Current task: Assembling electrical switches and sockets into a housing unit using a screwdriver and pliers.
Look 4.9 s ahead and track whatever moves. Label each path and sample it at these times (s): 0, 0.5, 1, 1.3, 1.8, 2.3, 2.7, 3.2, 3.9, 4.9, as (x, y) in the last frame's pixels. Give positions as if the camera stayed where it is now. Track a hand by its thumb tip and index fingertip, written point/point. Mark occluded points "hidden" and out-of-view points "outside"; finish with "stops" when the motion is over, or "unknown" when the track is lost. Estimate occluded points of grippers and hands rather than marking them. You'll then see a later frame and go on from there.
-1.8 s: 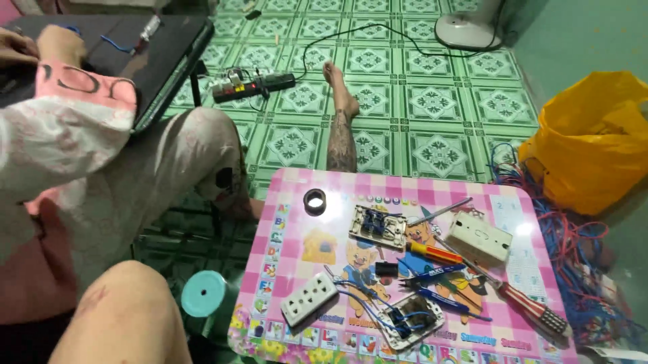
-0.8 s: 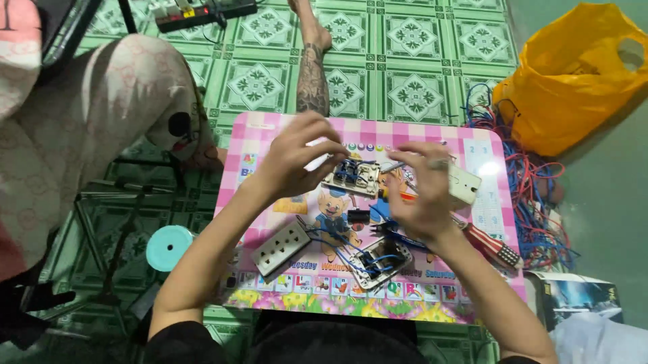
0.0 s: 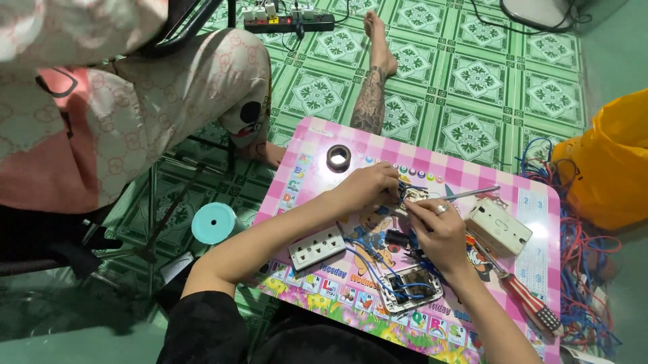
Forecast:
cream socket plate with blue wires: (407, 197) (398, 199) (418, 185) (417, 173) (419, 182) (415, 177) (413, 178) (414, 178) (432, 205) (391, 171)
left hand: (398, 201)/(391, 197) (392, 216)/(396, 200) (392, 197)/(398, 177) (392, 179)/(394, 161) (393, 196)/(393, 175) (398, 189)/(393, 176) (401, 196)/(390, 182) (401, 192)/(386, 179) (396, 226)/(392, 197) (378, 194)/(362, 170)
right hand: (411, 209)/(405, 202) (415, 211)/(409, 204) (433, 206)/(428, 199) (420, 216)/(417, 216) (444, 226)/(433, 220) (479, 216)/(467, 210) (447, 214)/(440, 210) (485, 212)/(473, 207) (488, 246)/(481, 241) (426, 209)/(429, 191)

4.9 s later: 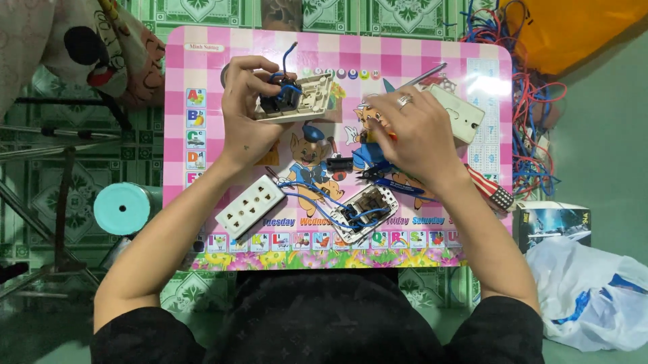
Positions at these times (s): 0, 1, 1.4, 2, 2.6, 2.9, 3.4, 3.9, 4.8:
cream socket plate with blue wires: (295, 97) (305, 67) (283, 69) (274, 72) (278, 77) (318, 108) (324, 112) (317, 119) (323, 140)
left hand: (307, 117)/(275, 91) (326, 85)/(278, 75) (302, 83)/(263, 88) (292, 76)/(273, 87) (296, 79)/(279, 88) (328, 105)/(317, 102) (335, 114)/(326, 107) (337, 120)/(320, 107) (342, 143)/(318, 124)
right hand: (369, 120)/(367, 97) (363, 87)/(356, 65) (315, 101)/(300, 87) (296, 89)/(276, 78) (296, 95)/(279, 80) (328, 112)/(328, 92) (342, 119)/(334, 99) (326, 118)/(316, 87) (330, 131)/(315, 124)

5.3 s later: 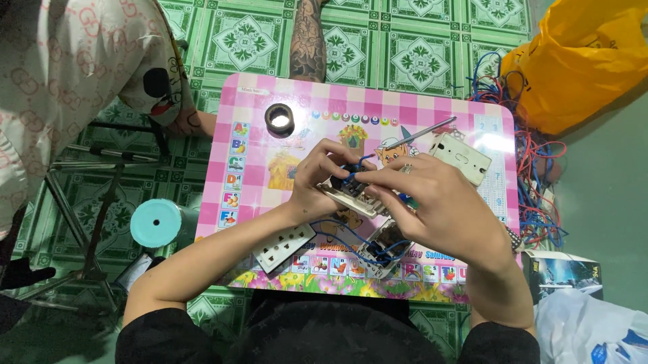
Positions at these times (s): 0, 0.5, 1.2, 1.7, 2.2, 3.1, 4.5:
cream socket plate with blue wires: (354, 189) (347, 164) (349, 164) (350, 161) (361, 167) (361, 166) (343, 137)
left hand: (369, 187)/(348, 177) (351, 164)/(340, 154) (346, 173)/(354, 143) (345, 169)/(356, 143) (345, 174)/(358, 145) (357, 176)/(341, 164) (348, 157)/(317, 137)
right hand: (380, 188)/(364, 182) (366, 182)/(369, 162) (356, 181)/(362, 174) (355, 183)/(362, 173) (359, 188)/(368, 170) (365, 179)/(370, 161) (366, 178)/(367, 156)

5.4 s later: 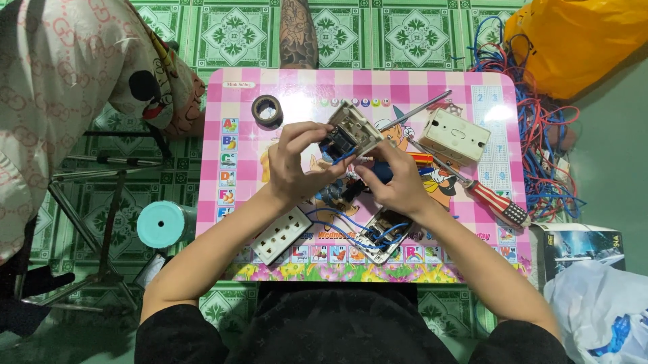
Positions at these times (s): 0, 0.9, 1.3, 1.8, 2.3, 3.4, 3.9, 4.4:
cream socket plate with blue wires: (351, 132) (356, 157) (359, 170) (350, 181) (344, 137) (331, 122) stops
left hand: (349, 152)/(323, 130) (358, 169)/(347, 124) (354, 168)/(357, 158) (345, 196)/(348, 188) (343, 143)/(330, 119) (329, 126)/(316, 106) (329, 126)/(317, 105) (330, 131)/(319, 110)
right hand: (359, 168)/(360, 151) (364, 165)/(357, 142) (373, 163)/(371, 157) (370, 168)/(376, 157) (374, 154)/(377, 143) (424, 125)/(418, 124) (406, 194)/(405, 173) (402, 197)/(393, 156)

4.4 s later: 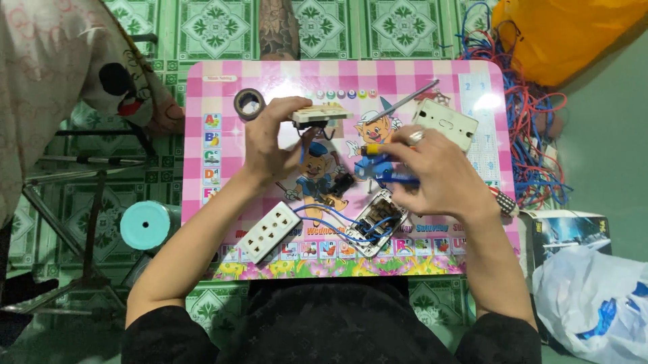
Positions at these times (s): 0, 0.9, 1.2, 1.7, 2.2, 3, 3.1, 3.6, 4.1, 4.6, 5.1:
cream socket plate with blue wires: (319, 115) (341, 135) (344, 137) (342, 136) (340, 135) (344, 138) (345, 139) (345, 138) (344, 135) (347, 132) (350, 137)
blue-handled cutting pliers: (385, 174) (380, 159) (381, 161) (379, 160) (382, 158) (380, 161) (380, 161) (380, 160) (380, 158) stops
left hand: (317, 123)/(305, 101) (327, 137)/(331, 120) (328, 140)/(336, 126) (326, 139)/(333, 121) (326, 137)/(332, 121) (325, 136)/(337, 126) (325, 135)/(337, 127) (324, 136)/(336, 127) (322, 138)/(332, 122) (327, 140)/(334, 118) (325, 143)/(337, 122)
right hand: (391, 188)/(382, 147) (367, 157)/(375, 124) (366, 158)/(376, 125) (366, 157)/(375, 130) (372, 158)/(374, 134) (364, 158)/(373, 128) (365, 158)/(374, 130) (363, 157)/(376, 126) (364, 156)/(377, 131) stops

